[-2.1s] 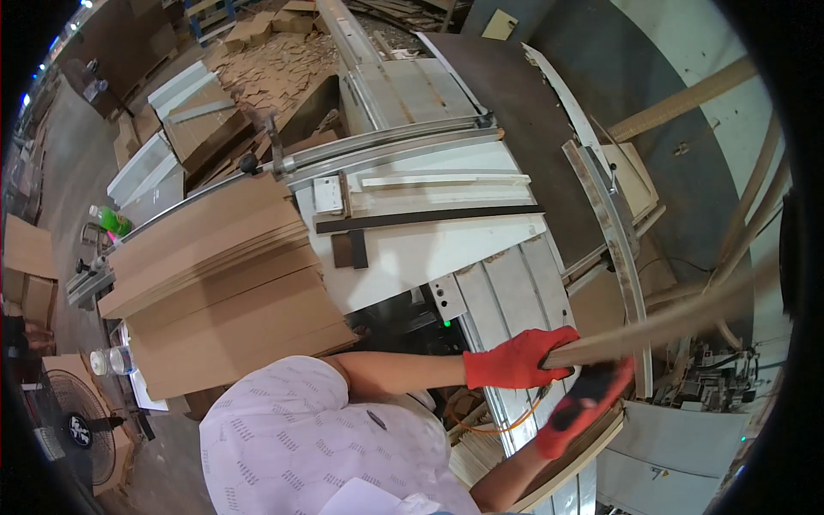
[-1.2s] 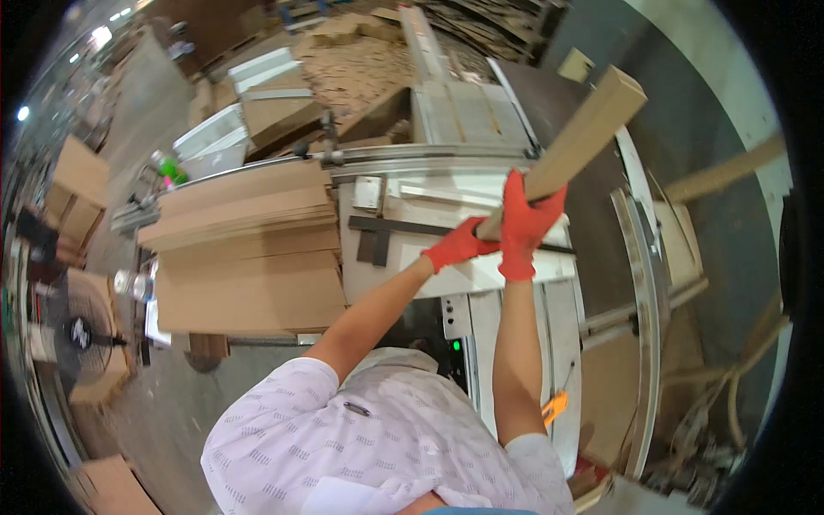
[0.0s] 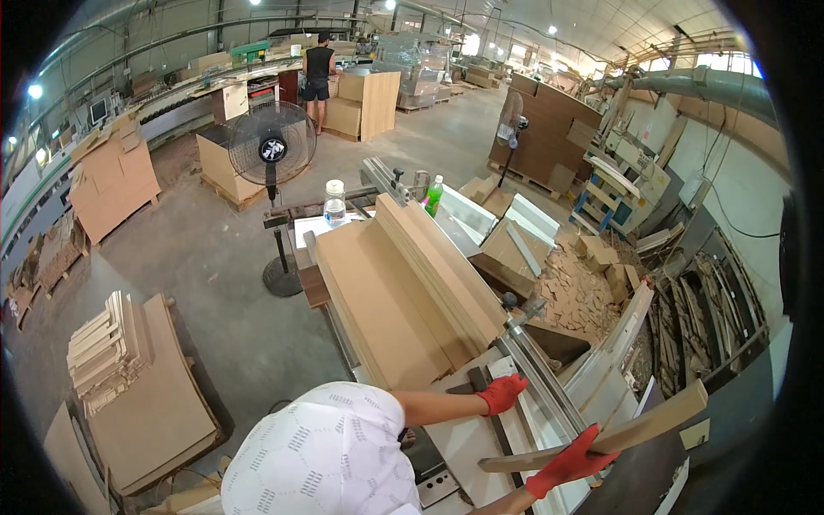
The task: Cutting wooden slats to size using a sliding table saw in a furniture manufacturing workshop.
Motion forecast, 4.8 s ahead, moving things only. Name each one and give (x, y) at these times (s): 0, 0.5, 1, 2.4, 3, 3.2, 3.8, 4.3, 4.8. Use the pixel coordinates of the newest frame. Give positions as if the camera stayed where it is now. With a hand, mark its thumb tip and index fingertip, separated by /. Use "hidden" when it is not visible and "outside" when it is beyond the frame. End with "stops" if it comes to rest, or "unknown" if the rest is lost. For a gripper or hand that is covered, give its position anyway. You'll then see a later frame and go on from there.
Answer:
long wooden slat: (595, 445) (594, 469) (557, 487) (524, 463) (524, 470) (521, 467) (528, 467) stops
small dark brown spacer block: (495, 413) (481, 438) (468, 436) stops
sliding saw table with white jig: (502, 438) (502, 438) (502, 438) (502, 438) (502, 438) (525, 459) (520, 470) stops
left hand: (514, 396)/(519, 387) (464, 460)/(481, 443) (522, 456)/(548, 447) (512, 442)/(530, 439) (515, 457)/(532, 456) (517, 463)/(535, 461) (516, 461)/(531, 458) (518, 461)/(531, 458) (517, 451)/(538, 445)
right hand: (599, 429)/(622, 434) (592, 452)/(607, 456) outside outside outside outside (522, 480)/(549, 471) stops

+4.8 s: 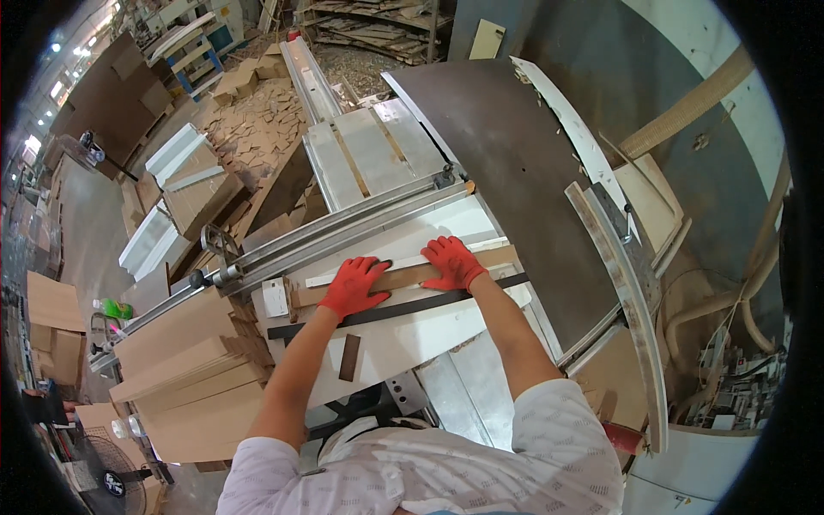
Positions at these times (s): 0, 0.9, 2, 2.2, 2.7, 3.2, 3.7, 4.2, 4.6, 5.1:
long wooden slat: (406, 277) (399, 279) (398, 275) (412, 273) (423, 257) (427, 254) (429, 257) (415, 261) (412, 263) (407, 272)
orange air blow gun: hidden hidden hidden hidden (548, 449) (476, 469) (564, 408) (571, 425) (551, 454) (549, 452)
sliding saw table with white jig: (409, 327) (405, 329) (406, 326) (406, 327) (415, 312) (413, 307) (416, 308) (412, 309) (410, 310) (405, 318)
left hand: (385, 295)/(386, 266) (363, 298)/(351, 266) (364, 295)/(351, 265) (364, 293)/(354, 264) (361, 280)/(348, 251) (364, 277)/(349, 247) (367, 279)/(352, 251) (368, 281)/(353, 252) (367, 283)/(353, 253) (354, 296)/(346, 260)
right hand: (425, 285)/(425, 253) (425, 284)/(427, 251) (426, 282)/(426, 248) (432, 290)/(444, 259) (531, 426)/(551, 432) (477, 439)/(491, 426) (554, 389)/(565, 383) (556, 409)/(570, 404) (535, 440)/(551, 440) (557, 393)/(578, 388)

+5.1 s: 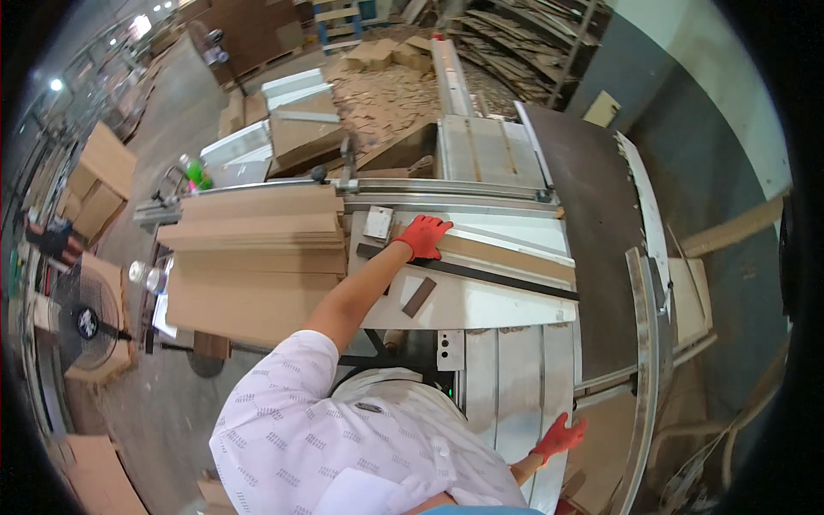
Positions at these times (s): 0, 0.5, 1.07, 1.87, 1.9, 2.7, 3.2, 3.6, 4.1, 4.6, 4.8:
long wooden slat: (489, 254) (472, 251) (552, 324) (594, 377) (591, 374) (519, 289) (490, 259) stops
small dark brown spacer block: (418, 296) (418, 296) (422, 293) (425, 278) (426, 276) (401, 221) (394, 222) (397, 221) (393, 229) stops
left hand: (438, 255)/(445, 223) (396, 244)/(417, 217) (424, 309)/(424, 277) (418, 280)/(433, 279) (413, 275)/(431, 278) (403, 231)/(397, 227) (397, 238)/(389, 234) (412, 243)/(402, 232) (464, 259)/(473, 244) stops
right hand: (565, 416)/(584, 418) (495, 254)/(497, 247) (564, 322)/(569, 309) (587, 379)/(597, 367) (582, 377)/(591, 365) (528, 314)/(532, 290) (509, 273)/(503, 252) (510, 269)/(515, 248) (560, 268)/(578, 264) (567, 273)/(574, 278) (571, 269)/(571, 279)

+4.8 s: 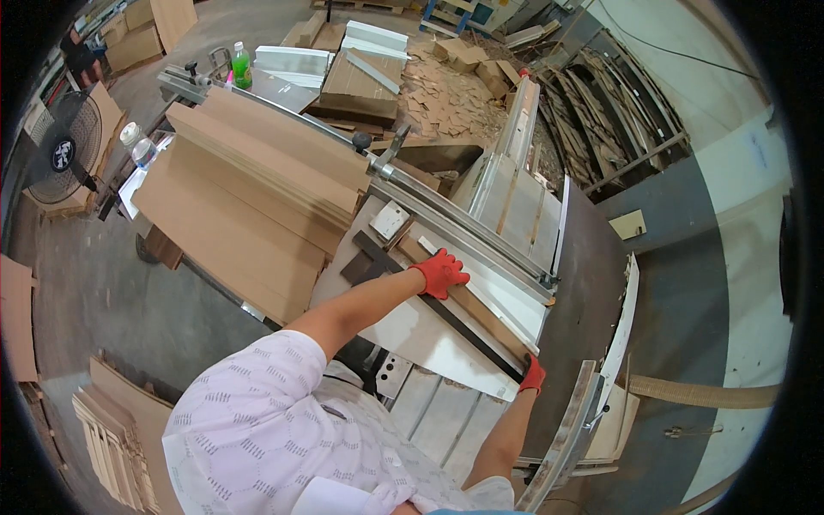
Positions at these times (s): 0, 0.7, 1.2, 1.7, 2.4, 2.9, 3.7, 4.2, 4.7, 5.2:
sliding saw table with white jig: (429, 327) (429, 327) (437, 332) (440, 340) (442, 341) (442, 338) (441, 338) (439, 335) (442, 334) (446, 325)
left hand: (444, 294)/(458, 284) (452, 305)/(464, 295) (452, 303)/(462, 294) (451, 304)/(461, 294) (448, 303)/(465, 290) (451, 302)/(465, 290) (451, 301)/(466, 289) (450, 301)/(471, 284) (453, 297)/(474, 277) (456, 285)/(477, 265)
right hand: (531, 353)/(525, 360) (522, 362)/(528, 369) (477, 334)/(500, 309) (475, 327)/(497, 310) (475, 325)/(497, 309) (476, 324)/(498, 309) (476, 323)/(498, 308) (477, 322)/(499, 308) (468, 381)/(494, 386) (410, 490)/(409, 504)

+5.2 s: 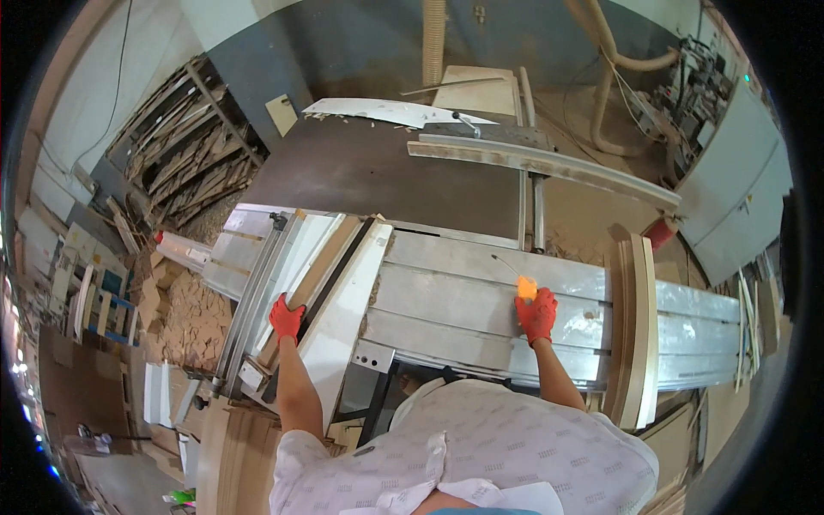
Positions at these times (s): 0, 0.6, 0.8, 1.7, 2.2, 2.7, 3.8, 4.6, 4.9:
long wooden slat: (313, 278) (313, 274) (317, 272) (317, 283) (312, 291) (316, 298) (325, 383) outside (199, 514)
orange air blow gun: (527, 288) (530, 311) (601, 302) (399, 237) (450, 253) (500, 252) hidden hidden hidden
sliding saw table with white jig: (340, 309) (340, 306) (343, 303) (336, 315) (334, 323) (334, 335) (299, 370) stops
left hand: (303, 307)/(283, 292) (302, 306)/(282, 292) (303, 306)/(283, 292) (308, 310)/(287, 296) (310, 314)/(287, 297) (278, 368)/(252, 343) (317, 462)/(307, 451) outside outside
right hand: (517, 300)/(537, 295) (534, 325)/(538, 311) (589, 314)/(595, 308) (400, 256)/(409, 241) (459, 266)/(462, 266) (510, 261)/(527, 247) (341, 323)/(335, 329) (259, 353)/(249, 338) (216, 357)/(215, 354)

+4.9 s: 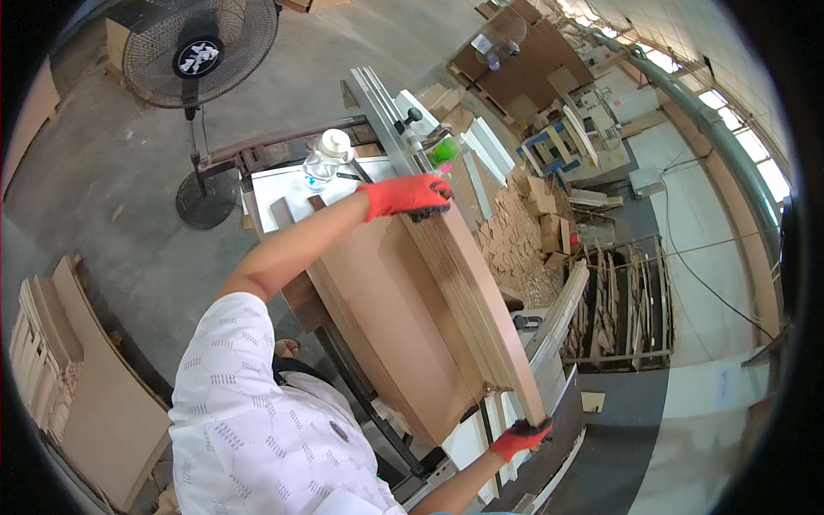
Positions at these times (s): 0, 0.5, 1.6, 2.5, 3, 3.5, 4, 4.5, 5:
long wooden slat: (489, 296) (478, 271) (473, 261) (484, 278) stops
left hand: (447, 207)/(451, 207) (435, 189)/(435, 187) (359, 185)/(371, 178) (333, 268)/(343, 258) (331, 270)/(341, 259) (329, 264)/(338, 255) (330, 257)/(337, 251) (321, 251)/(332, 245) (407, 322)/(428, 310)
right hand: (548, 424)/(547, 414) (535, 385)/(531, 376) (537, 393)/(532, 380) (542, 393)/(538, 383) (544, 398)/(541, 387) (544, 401)/(541, 392) (536, 396)/(533, 383) (523, 413)/(524, 400) (453, 503)/(458, 496)

